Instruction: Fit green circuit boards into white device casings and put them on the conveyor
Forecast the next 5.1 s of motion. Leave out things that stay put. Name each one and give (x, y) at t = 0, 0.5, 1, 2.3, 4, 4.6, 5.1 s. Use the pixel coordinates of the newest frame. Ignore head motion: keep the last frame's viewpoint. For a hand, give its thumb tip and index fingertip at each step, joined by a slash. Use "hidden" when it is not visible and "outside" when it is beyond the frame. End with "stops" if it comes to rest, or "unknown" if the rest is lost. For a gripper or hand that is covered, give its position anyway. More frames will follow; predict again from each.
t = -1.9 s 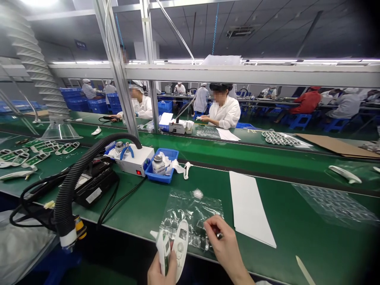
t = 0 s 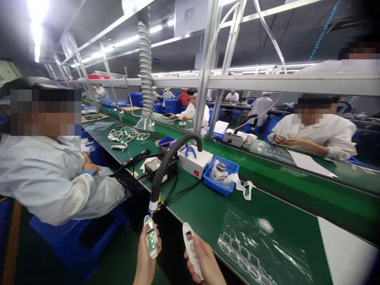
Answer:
white thermometer body with green circuit board: (151, 237) (141, 243) (139, 242) (203, 265) hidden hidden outside
white thermometer front cover with buttons: (192, 249) (154, 237) (151, 238) (213, 277) hidden hidden outside
left hand: (148, 224)/(157, 226) (137, 229)/(148, 238) (135, 228)/(146, 236) (216, 266)/(205, 251) unknown
right hand: (193, 232)/(185, 239) (155, 219)/(150, 237) (154, 219)/(148, 235) (220, 280)/(206, 255) outside outside outside

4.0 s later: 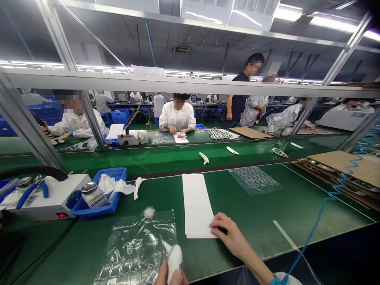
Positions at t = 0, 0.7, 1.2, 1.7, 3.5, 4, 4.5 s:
white thermometer body with green circuit board: hidden hidden outside outside (175, 160) (157, 161) hidden
white thermometer front cover with buttons: hidden hidden outside outside (175, 158) (157, 160) hidden
right hand: (213, 226)/(212, 230) (216, 222)/(216, 230) (170, 271)/(172, 282) (165, 265)/(166, 278) (175, 158)/(176, 158) (158, 165)/(159, 162) (146, 218)/(138, 219)

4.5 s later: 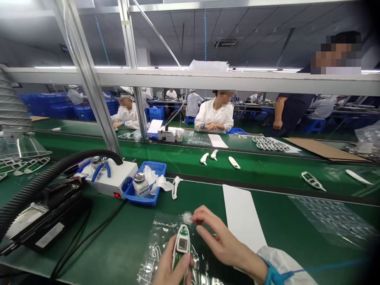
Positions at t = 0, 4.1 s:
right hand: (198, 231)/(189, 229) outside

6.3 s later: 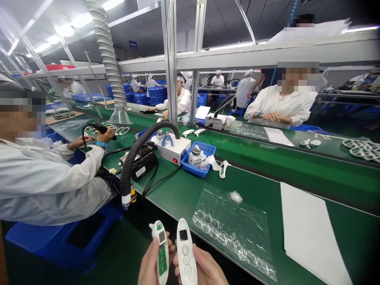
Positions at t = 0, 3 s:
white thermometer body with green circuit board: (161, 252) (270, 277)
white thermometer front cover with buttons: (186, 253) (272, 278)
left hand: (157, 235)/(165, 235) (262, 251)/outside
right hand: (193, 242)/(175, 251) (297, 275)/(298, 282)

